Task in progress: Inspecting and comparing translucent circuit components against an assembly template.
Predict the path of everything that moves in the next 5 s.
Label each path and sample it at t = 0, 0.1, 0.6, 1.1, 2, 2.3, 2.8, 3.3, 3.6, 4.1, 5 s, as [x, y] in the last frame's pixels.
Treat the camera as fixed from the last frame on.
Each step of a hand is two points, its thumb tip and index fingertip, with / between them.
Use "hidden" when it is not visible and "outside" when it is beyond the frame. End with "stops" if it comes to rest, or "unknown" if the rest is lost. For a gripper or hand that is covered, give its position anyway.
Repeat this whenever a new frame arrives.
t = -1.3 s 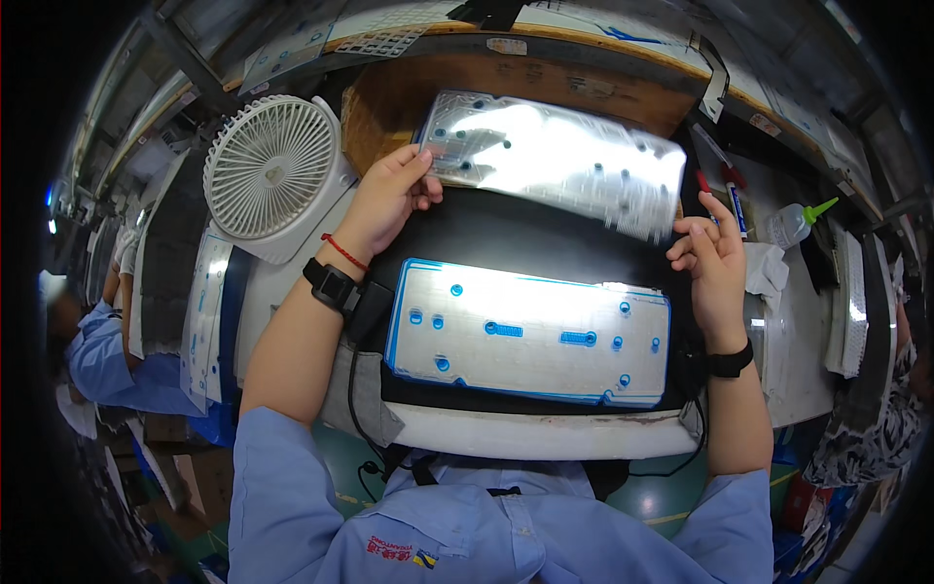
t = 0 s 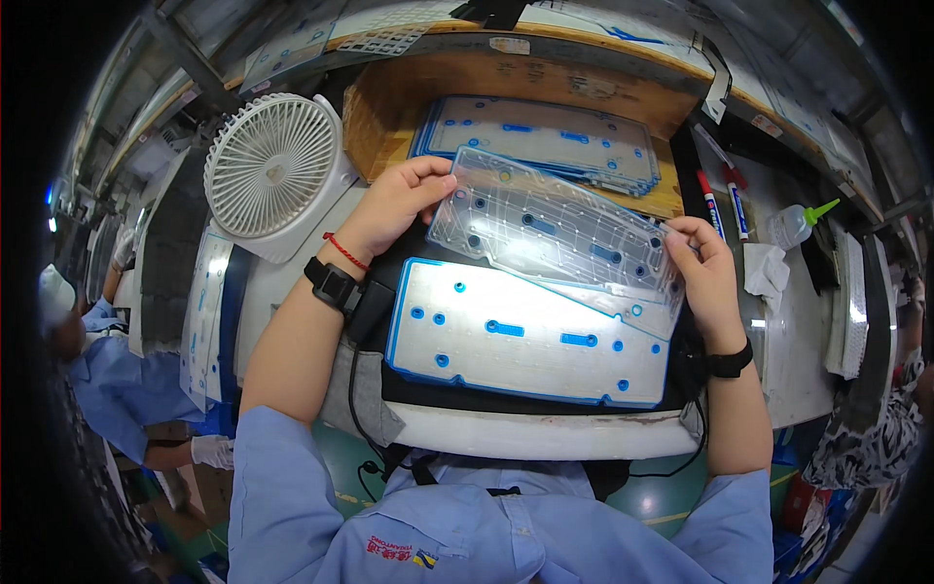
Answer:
translucent blue-edged circuit sheet: [555, 238] [555, 216] [570, 178] [565, 198] [542, 138] stops
translucent blue-edged circuit sheet: [531, 333] [531, 333] [531, 333] [531, 333] [531, 333] [537, 320] [556, 262] [555, 264] [552, 268] [561, 236] [564, 193]
left hand: [450, 179]/[462, 177] [440, 165]/[453, 163] [424, 154]/[433, 164] [444, 171]/[451, 158] [420, 152]/[427, 136] [424, 154]/[432, 138] [455, 193]/[470, 175] [451, 184]/[458, 184] [447, 183]/[451, 192] [451, 184]/[466, 180] [427, 162]/[440, 147]
right hand: [670, 237]/[666, 234] [681, 228]/[672, 228] [705, 222]/[686, 225] [688, 231]/[695, 196] [633, 311]/[628, 259] [632, 305]/[632, 279] [653, 260]/[652, 240] [654, 258]/[651, 239] [657, 258]/[653, 242] [672, 238]/[669, 228] [700, 226]/[696, 210]

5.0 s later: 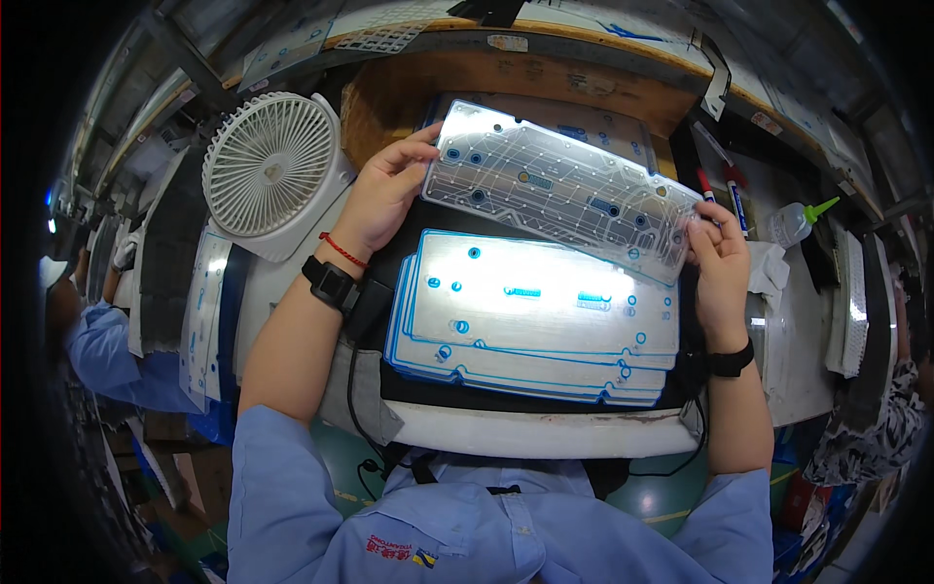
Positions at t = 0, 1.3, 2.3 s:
translucent blue-edged circuit sheet: [562, 191] [563, 195] [543, 136]
translucent blue-edged circuit sheet: [549, 293] [549, 293] [553, 273]
left hand: [425, 160]/[438, 145] [442, 169]/[452, 173] [426, 152]/[435, 139]
right hand: [699, 223]/[694, 207] [691, 231]/[706, 194] [658, 250]/[657, 244]

